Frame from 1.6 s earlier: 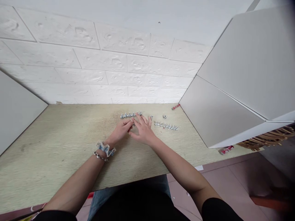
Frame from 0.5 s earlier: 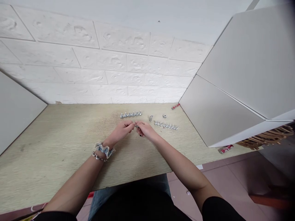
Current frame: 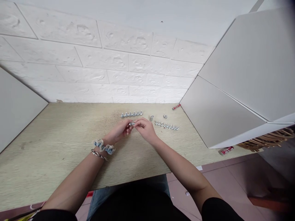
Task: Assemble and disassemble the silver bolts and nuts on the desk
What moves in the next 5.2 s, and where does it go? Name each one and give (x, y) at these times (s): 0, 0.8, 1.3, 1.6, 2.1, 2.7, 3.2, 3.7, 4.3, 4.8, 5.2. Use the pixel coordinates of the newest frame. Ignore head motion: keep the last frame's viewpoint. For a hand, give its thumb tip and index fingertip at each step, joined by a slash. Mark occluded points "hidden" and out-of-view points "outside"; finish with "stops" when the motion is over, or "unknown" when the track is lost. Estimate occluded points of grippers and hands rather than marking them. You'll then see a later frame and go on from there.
silver bolt: (132, 124) (136, 125) (130, 122) (131, 122) (132, 122) (133, 122) (136, 125) (137, 124) (139, 124) stops
silver hex nut: (134, 124) (138, 126) (143, 117) (149, 121) (149, 123) (149, 124) hidden hidden hidden hidden (150, 123)
silver washer: (130, 124) (129, 123) (128, 122) (129, 122) (130, 123) (130, 123) (133, 125) (137, 124) (141, 124) (140, 122) (168, 112)
left hand: (133, 122)/(131, 126) (136, 123)/(132, 131) (130, 119)/(129, 124) (131, 119)/(129, 124) (132, 119)/(131, 125) (133, 119)/(131, 125) (134, 122)/(134, 125) (136, 123)/(136, 126) (138, 123)/(138, 128) (136, 122)/(138, 125) (135, 121)/(136, 124)
right hand: (134, 126)/(134, 127) (137, 119)/(136, 129) (142, 120)/(143, 116) (150, 123)/(147, 122) (150, 125)/(145, 124) (149, 126)/(144, 123) (134, 128)/(132, 124) (134, 127)/(132, 127) (135, 127)/(135, 123) (137, 125)/(138, 121) (165, 113)/(166, 110)

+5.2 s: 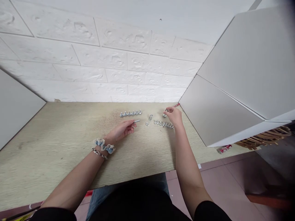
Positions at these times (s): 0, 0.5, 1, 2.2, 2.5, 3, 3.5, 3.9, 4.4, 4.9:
silver bolt: (137, 121) (138, 121) (138, 122) (137, 121) (139, 121) (158, 119) stops
silver bolt: (121, 115) (121, 115) (121, 115) (121, 115) (121, 115) (121, 115) (121, 115) (122, 115) (124, 116) (127, 118)
left hand: (134, 121)/(135, 124) (134, 121)/(135, 124) (135, 122)/(136, 124) (135, 123)/(136, 124) (136, 122)/(138, 124) (134, 120)/(137, 122) (135, 121)/(137, 123) (123, 117)/(125, 117) (124, 119)/(125, 113) (131, 118)/(132, 115)
right hand: (164, 112)/(165, 109) (166, 116)/(164, 111) (166, 116)/(164, 112) (139, 122)/(138, 123) (141, 120)/(140, 122) (160, 116)/(159, 118) (157, 118)/(157, 121) (157, 117)/(157, 121) (162, 109)/(158, 107) (149, 111)/(146, 113)

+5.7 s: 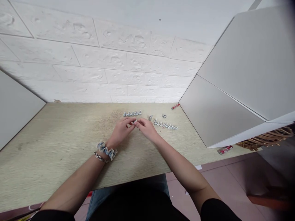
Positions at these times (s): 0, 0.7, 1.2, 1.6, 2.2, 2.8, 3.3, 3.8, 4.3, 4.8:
right hand: (134, 123)/(136, 125) (137, 118)/(134, 123) (136, 122)/(135, 125) (136, 126)/(133, 124) (134, 130)/(133, 119) (134, 129)/(133, 117) (137, 129)/(134, 116) (136, 125)/(134, 117) (140, 119)/(138, 118) (144, 116)/(144, 131)

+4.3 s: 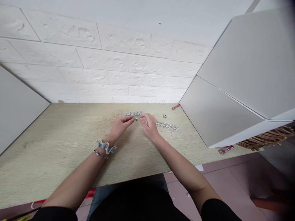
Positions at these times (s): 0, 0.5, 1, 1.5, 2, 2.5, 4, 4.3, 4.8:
silver hex nut: (137, 119) (137, 119) (140, 122) (138, 121) (138, 120) (139, 122) (139, 123) (139, 122) (149, 122)
left hand: (135, 120)/(135, 117) (134, 120)/(134, 116) (138, 123)/(139, 119) (137, 121)/(138, 119) (135, 120)/(135, 117) (137, 122)/(139, 120) (137, 124)/(139, 123) (137, 123)/(138, 124) (135, 121)/(135, 121)
right hand: (141, 118)/(139, 118) (145, 115)/(145, 130) (143, 114)/(140, 127) (137, 121)/(139, 120) (140, 116)/(140, 124) (137, 119)/(139, 124) (139, 117)/(140, 129) (139, 120)/(139, 125) (152, 124)/(148, 123)

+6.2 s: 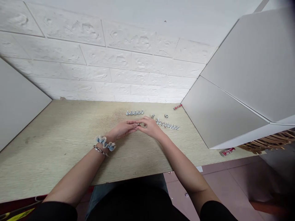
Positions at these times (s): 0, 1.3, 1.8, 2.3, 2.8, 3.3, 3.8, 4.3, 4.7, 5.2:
silver bolt: (139, 124) (139, 125) (136, 125) hidden hidden hidden hidden (136, 123) (138, 124) (163, 119)
silver washer: (140, 124) hidden (144, 117) (167, 115) stops
left hand: (140, 126)/(142, 124) (143, 126)/(144, 129) (138, 118)/(140, 126) (138, 122)/(139, 124) (139, 122)/(139, 124) (138, 123)/(140, 124) (138, 121)/(140, 124) (135, 115)/(140, 127) (135, 115)/(143, 122) (139, 120)/(142, 125)
right hand: (137, 128)/(134, 124) (135, 131)/(136, 128) (144, 119)/(143, 118) (169, 116)/(168, 116) (168, 116)/(167, 116) (168, 116)/(166, 116) (167, 114)/(167, 111) (135, 126)/(133, 128) (138, 125)/(137, 126) (166, 117)/(165, 118)

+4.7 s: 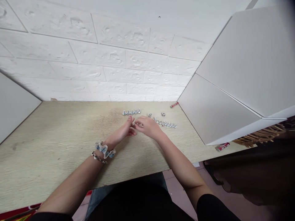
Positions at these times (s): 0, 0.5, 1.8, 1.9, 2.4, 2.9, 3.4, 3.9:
silver bolt: (135, 125) (160, 117) (157, 120) stops
silver bolt with nut and washer: (124, 113) (124, 113) (124, 113) (124, 114) (135, 117) (136, 121) stops
left hand: (131, 115)/(140, 121) (136, 120)/(139, 124) (127, 119)/(126, 112) (126, 117)/(125, 112) (136, 120)/(135, 114) (137, 122)/(138, 120) (135, 118)/(133, 127) (136, 119)/(135, 125)
right hand: (135, 125)/(134, 126) (163, 115)/(162, 117) (156, 112)/(154, 111) (157, 109)/(154, 108) (139, 115)/(138, 126) unknown

